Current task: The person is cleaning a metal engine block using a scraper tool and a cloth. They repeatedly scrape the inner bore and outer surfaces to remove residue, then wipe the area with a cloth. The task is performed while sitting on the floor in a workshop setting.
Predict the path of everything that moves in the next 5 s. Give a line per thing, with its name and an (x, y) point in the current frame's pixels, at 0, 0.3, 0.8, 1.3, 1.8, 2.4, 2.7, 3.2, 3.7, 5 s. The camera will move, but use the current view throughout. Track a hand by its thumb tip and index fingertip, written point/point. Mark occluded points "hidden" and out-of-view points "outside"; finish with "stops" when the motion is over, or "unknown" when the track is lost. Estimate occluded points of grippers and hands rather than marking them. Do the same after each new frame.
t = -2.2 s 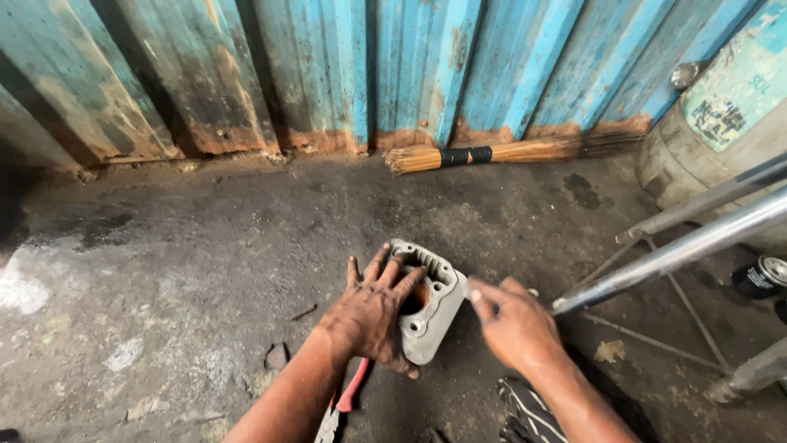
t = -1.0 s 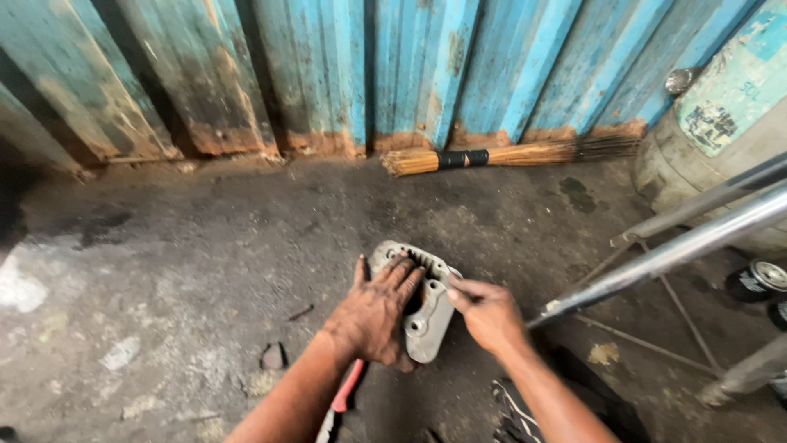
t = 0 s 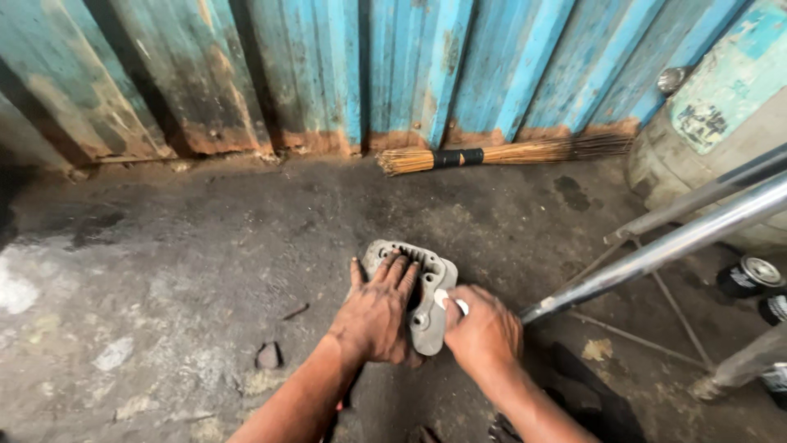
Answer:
grey metal engine cylinder block: (412, 295) (410, 292) (408, 292) (410, 300) (403, 291) (397, 296) (402, 307) stops
flat metal scraper blade: (456, 304) (454, 305) (448, 316) (462, 294) (486, 324) stops
small brown abrasive strip: (427, 436) (427, 436) (427, 436) (427, 436) outside (422, 310) (430, 291) (431, 296) (430, 291) hidden
left hand: (417, 359)/(410, 256) (415, 358)/(408, 258) (415, 356)/(406, 256) (394, 371)/(405, 258) (412, 326)/(392, 260) (380, 291)/(384, 235) (381, 300)/(396, 245) (389, 302)/(397, 250) (384, 297)/(387, 243) (388, 303)/(387, 250)
right hand: (447, 297)/(451, 292) (445, 304)/(449, 300) (439, 298)/(445, 296) (454, 295)/(457, 276) (445, 408)/(445, 399) (427, 312)/(421, 303) (440, 301)/(431, 293) (436, 303)/(432, 298) (432, 302)/(426, 298) (430, 329)/(421, 321)

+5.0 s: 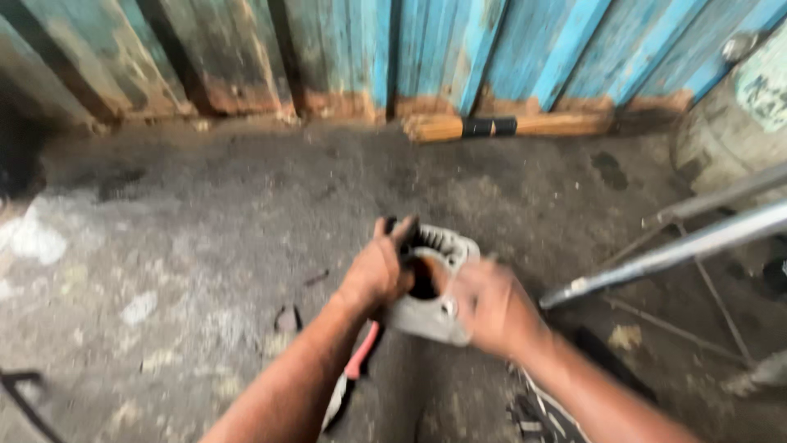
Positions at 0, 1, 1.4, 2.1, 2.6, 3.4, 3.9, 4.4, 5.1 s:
small brown abrasive strip: hidden hidden (468, 268) hidden hidden (472, 277) (441, 333) (451, 322) (452, 321)
left hand: (409, 275)/(411, 221) (403, 259)/(405, 204) (404, 270)/(409, 214) (403, 272)/(405, 216) (402, 272)/(404, 218) (412, 279)/(379, 230) (415, 276)/(393, 219) stops
right hand: (453, 305)/(444, 296) (448, 294)/(443, 289) (458, 281)/(458, 282) (453, 282)/(447, 277) (454, 284)/(450, 279) (461, 289)/(465, 294) (449, 316)/(435, 310) (464, 303)/(456, 303) (465, 312)/(457, 300)

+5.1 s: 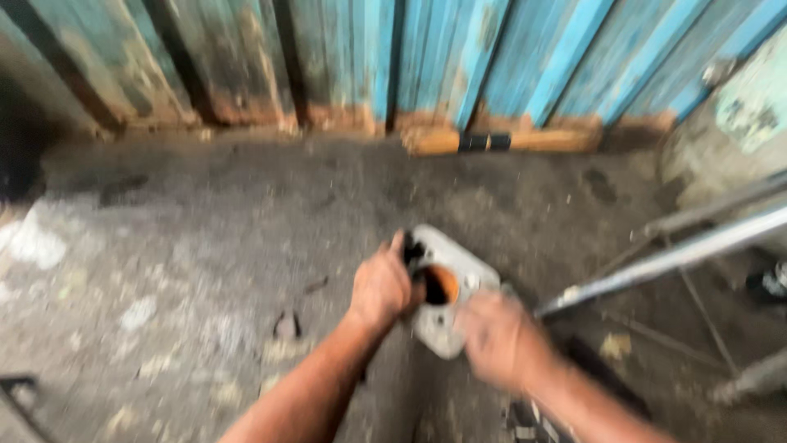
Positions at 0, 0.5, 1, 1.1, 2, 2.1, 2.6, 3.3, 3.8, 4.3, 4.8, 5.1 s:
small brown abrasive strip: (454, 330) (454, 330) (451, 343) (453, 342) (469, 334) (484, 299) hidden hidden (502, 292) hidden hidden hidden
left hand: (418, 284)/(398, 233) (416, 283)/(397, 232) (417, 282)/(397, 232) (416, 281)/(396, 236) (417, 278)/(398, 226) (417, 274)/(395, 228) (417, 277)/(394, 229) (416, 272)/(397, 224) (404, 273)/(388, 224) stops
right hand: (465, 322)/(457, 311) (459, 316)/(453, 310) (456, 323)/(449, 316) (467, 300)/(465, 295) (470, 313)/(472, 309) (474, 306)/(476, 302) (480, 297)/(487, 296) (483, 311)/(485, 310) (495, 300)/(497, 292) (460, 315)/(459, 309) (462, 307)/(464, 307) (456, 320)/(454, 317)

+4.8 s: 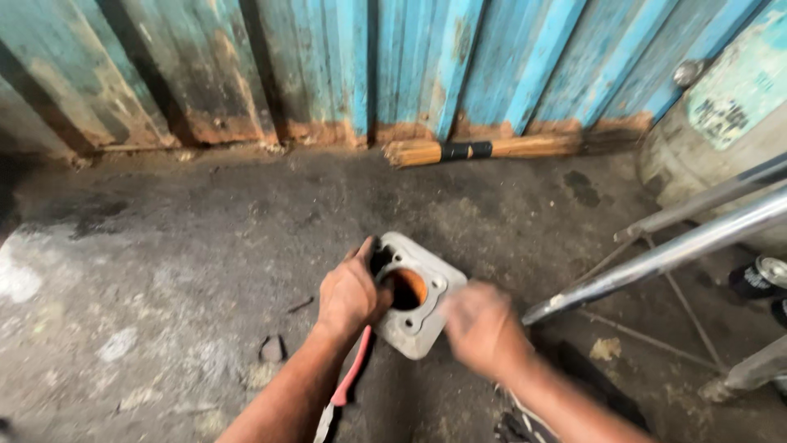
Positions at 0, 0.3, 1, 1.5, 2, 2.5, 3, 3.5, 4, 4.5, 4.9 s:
small brown abrasive strip: hidden hidden hidden hidden hidden hidden (439, 341) hidden hidden hidden (462, 298)
right hand: (442, 316)/(445, 315) (437, 330)/(435, 327) (452, 292)/(455, 292) (457, 302)/(455, 302) (457, 289)/(461, 292) (443, 314)/(449, 312) (435, 316)/(442, 314) (447, 319)/(448, 317) (452, 308)/(452, 309) (462, 318)/(464, 319) (452, 296)/(453, 292)

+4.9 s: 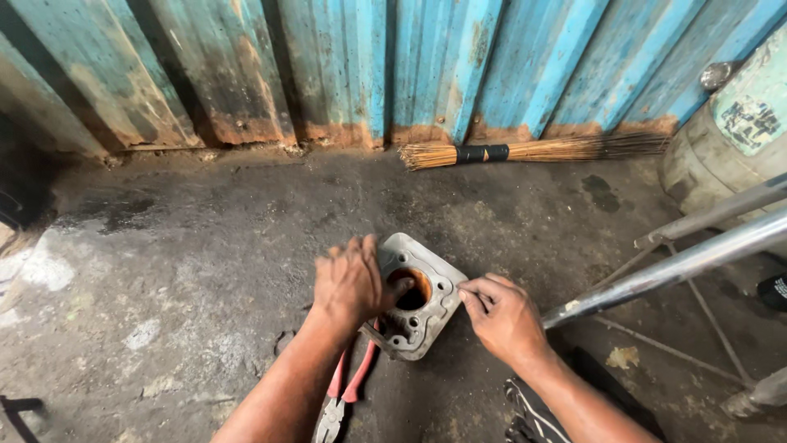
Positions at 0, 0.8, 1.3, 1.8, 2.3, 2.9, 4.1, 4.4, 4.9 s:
grey metal engine cylinder block: (412, 295) (411, 287) (416, 280) (414, 283) (416, 288) (415, 283) (414, 293) (415, 295) (412, 285)
small brown abrasive strip: (473, 294) (478, 279) (468, 291) (456, 303) hidden hidden hidden hidden (442, 339)
left hand: (409, 283)/(375, 240) (387, 279)/(405, 238) (390, 274)/(406, 230) (390, 272)/(407, 226) (389, 265)/(406, 223) (389, 275)/(407, 231) (389, 279)/(407, 237) (391, 278)/(406, 235) (390, 282)/(397, 230)
right hand: (463, 291)/(464, 287) (462, 288)/(463, 292) (454, 294)/(454, 287) (452, 289)/(453, 289) (461, 282)/(459, 281) (453, 299)/(454, 298) (449, 304)/(451, 305) (457, 292)/(460, 295) (436, 329)/(438, 329)

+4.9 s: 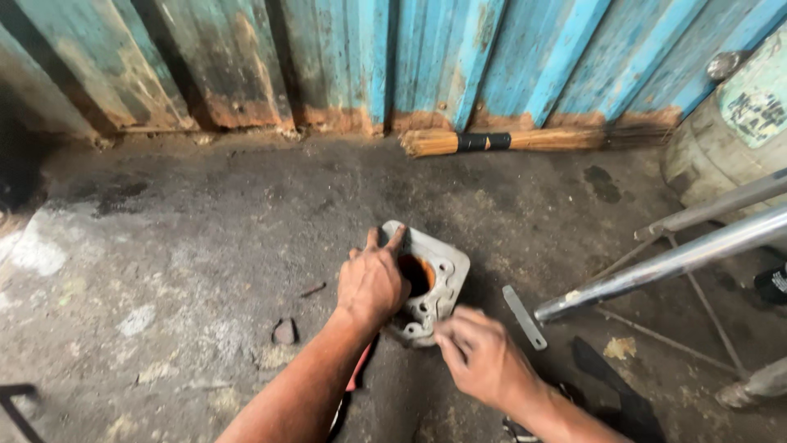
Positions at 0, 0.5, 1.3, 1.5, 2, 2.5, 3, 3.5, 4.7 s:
small brown abrasive strip: (449, 337) (441, 359) (488, 404) stops
black cloth with white stripes: (521, 429) (521, 429) (541, 425) (548, 394) (406, 405) (468, 394) (473, 314) (383, 224) (429, 324)
left hand: (395, 280)/(402, 228) (394, 279)/(402, 229) (393, 278)/(398, 229) (394, 275)/(395, 228) (391, 273)/(395, 225) (388, 276)/(394, 228) (396, 276)/(365, 229) (394, 266)/(366, 250) (403, 269)/(374, 266)
right hand: (442, 327)/(444, 327) (439, 339)/(442, 335) (530, 407)/(526, 379) (524, 337)/(522, 323) (413, 353)/(418, 320) (451, 319)/(458, 316) (465, 266)/(461, 254) (399, 242)/(392, 230) (447, 318)/(446, 307)

